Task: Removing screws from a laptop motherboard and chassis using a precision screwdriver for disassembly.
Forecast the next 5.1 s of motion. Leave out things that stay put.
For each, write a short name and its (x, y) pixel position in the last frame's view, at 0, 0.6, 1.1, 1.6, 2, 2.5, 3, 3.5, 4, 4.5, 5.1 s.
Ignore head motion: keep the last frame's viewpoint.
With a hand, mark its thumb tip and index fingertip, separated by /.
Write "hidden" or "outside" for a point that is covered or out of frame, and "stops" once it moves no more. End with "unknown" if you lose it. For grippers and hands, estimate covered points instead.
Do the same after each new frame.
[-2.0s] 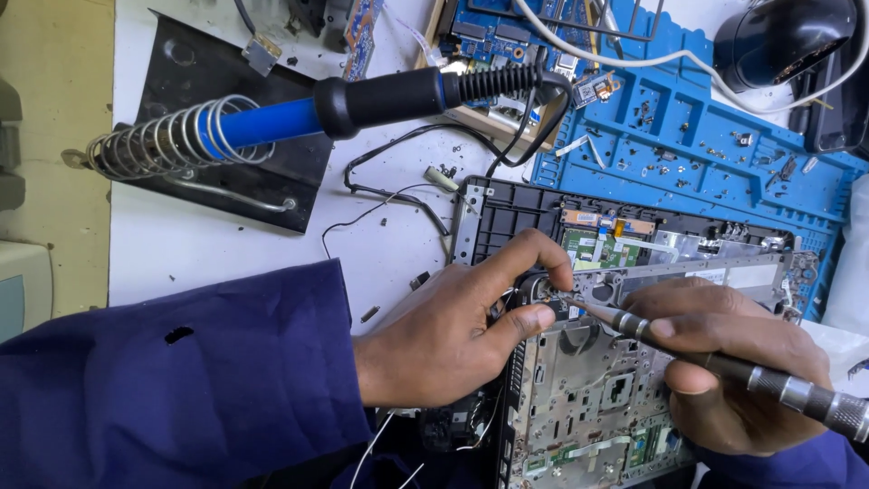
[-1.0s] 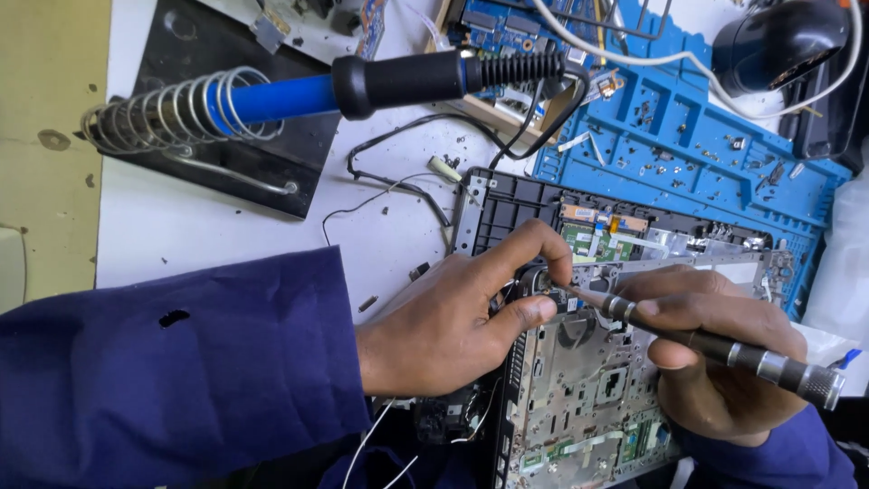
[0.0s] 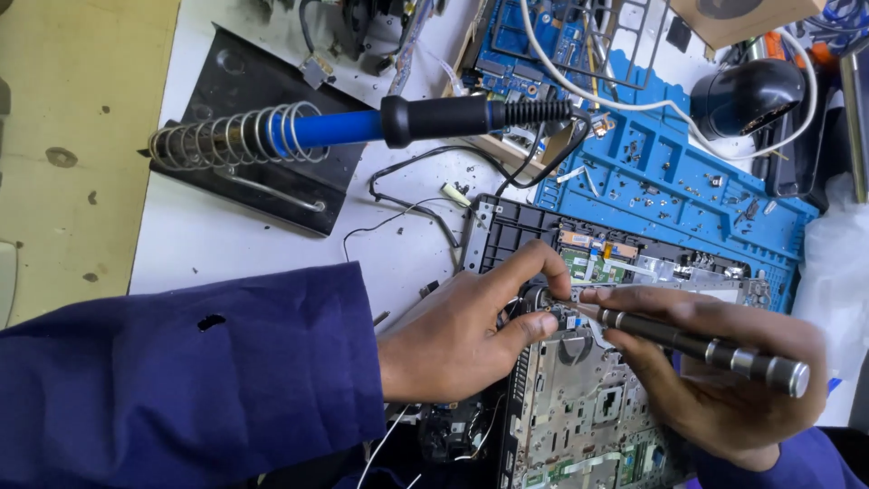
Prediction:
precision screwdriver: (686, 341) (665, 346) (648, 338) (651, 347) (631, 350) (668, 375) (630, 334) (654, 355) (616, 336) (656, 371) (616, 333)
laptop metal chassis with black lid: (625, 401) (641, 405) (638, 398) (641, 407) (631, 408) (627, 408) (630, 404) (633, 416) (627, 407) stops
left hand: (551, 324)/(557, 299) (554, 324)/(561, 302) (547, 323)/(556, 298) (543, 323)/(545, 289) (545, 325)/(542, 295) (539, 323)/(540, 295) (542, 314)/(541, 295) (550, 352)/(545, 302) stops
right hand: (611, 341)/(654, 309) (634, 371)/(690, 339) (670, 398)/(671, 351) (672, 379)/(675, 356) (637, 423)/(663, 365) outside/(634, 365) (629, 381)/(644, 317) (619, 406)/(664, 338) (626, 413)/(632, 316) (622, 416)/(626, 326) (625, 385)/(635, 330)

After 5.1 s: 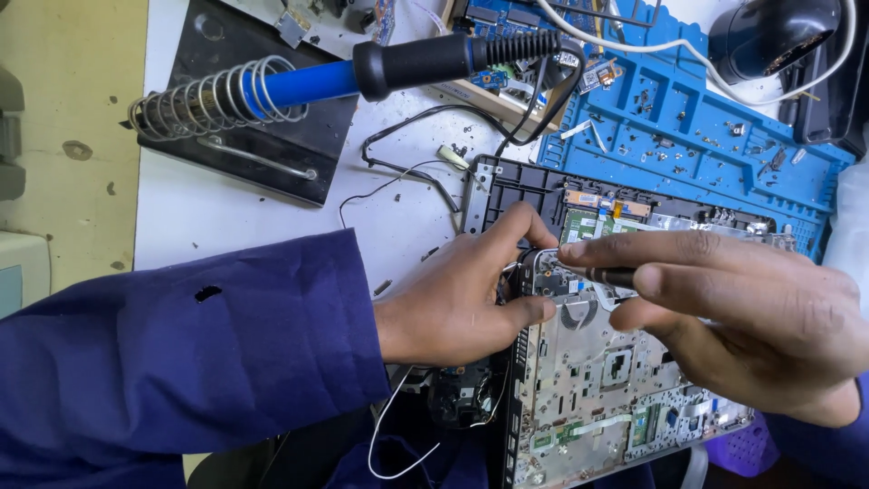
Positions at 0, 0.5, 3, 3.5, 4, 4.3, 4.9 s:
precision screwdriver: (619, 277) (615, 299) hidden hidden outside (804, 137) hidden
laptop metal chassis with black lid: (638, 360) (630, 357) (687, 250) (739, 311) (733, 376) (731, 391) (738, 389)
left hand: (554, 309)/(549, 255) (551, 308)/(546, 252) (583, 253)/(581, 197) (576, 269)/(580, 211) (583, 293)/(606, 228) (583, 297)/(600, 227) (587, 292)/(603, 221)
right hand: (630, 332)/(638, 269) (615, 339)/(631, 294) unknown

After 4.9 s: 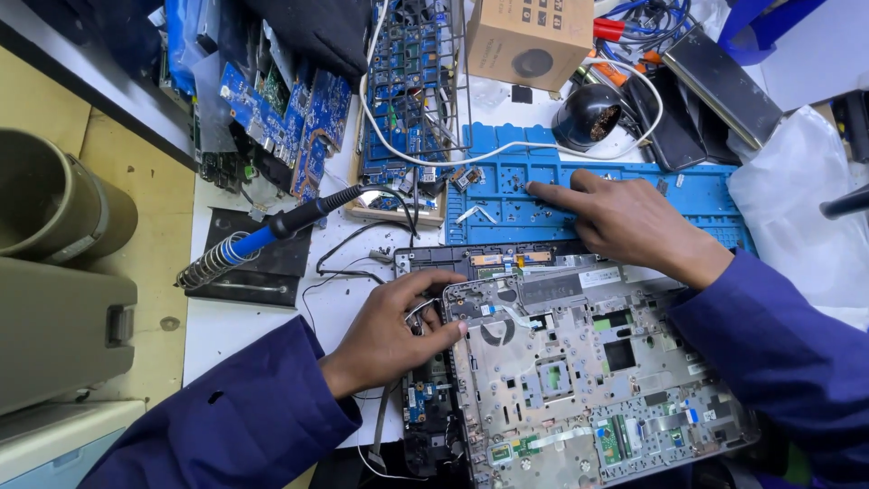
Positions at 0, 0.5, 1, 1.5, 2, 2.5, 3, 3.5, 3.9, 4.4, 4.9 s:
laptop metal chassis with black lid: (597, 374) (599, 368) (627, 378) (665, 419) (780, 443) outside outside outside outside outside outside
left hand: (458, 325)/(463, 274) (464, 327)/(467, 277) (475, 329)/(479, 281) (538, 371)/(550, 307) outside outside outside outside outside outside outside
right hand: (589, 210)/(533, 187) (621, 188)/(570, 160) (641, 191)/(643, 161) (822, 336)/(810, 345) outside outside outside outside outside outside outside

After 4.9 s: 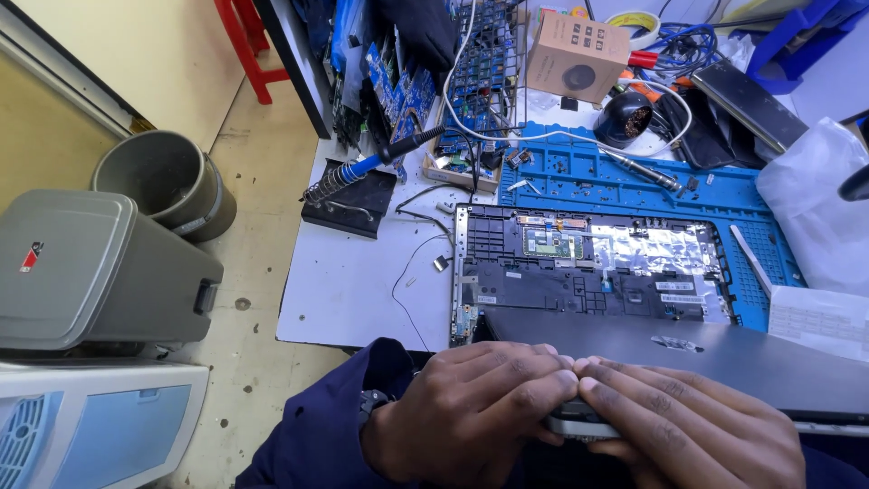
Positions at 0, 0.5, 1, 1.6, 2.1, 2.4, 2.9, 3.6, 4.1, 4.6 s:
laptop metal chassis with black lid: (686, 360) (661, 374) (664, 366) (672, 342) (625, 294) (621, 290) (661, 296) (724, 422) (733, 420) (666, 318)
left hand: (555, 435)/(572, 388) (549, 482)/(570, 432) (547, 484)/(584, 421) (559, 427)/(589, 378) (554, 301)/(582, 259) (554, 290)/(579, 254) (554, 298)/(582, 260) (614, 336)/(625, 251) (646, 322)/(665, 257) (564, 229)/(578, 216)
right hand: (589, 442)/(577, 382) outside/(602, 466) outside/(595, 452) (618, 439)/(610, 389) (632, 305)/(624, 270) (631, 298)/(621, 258) (699, 306)/(710, 257) (820, 318)/(834, 339) (785, 336)/(804, 369) (678, 265)/(706, 285)

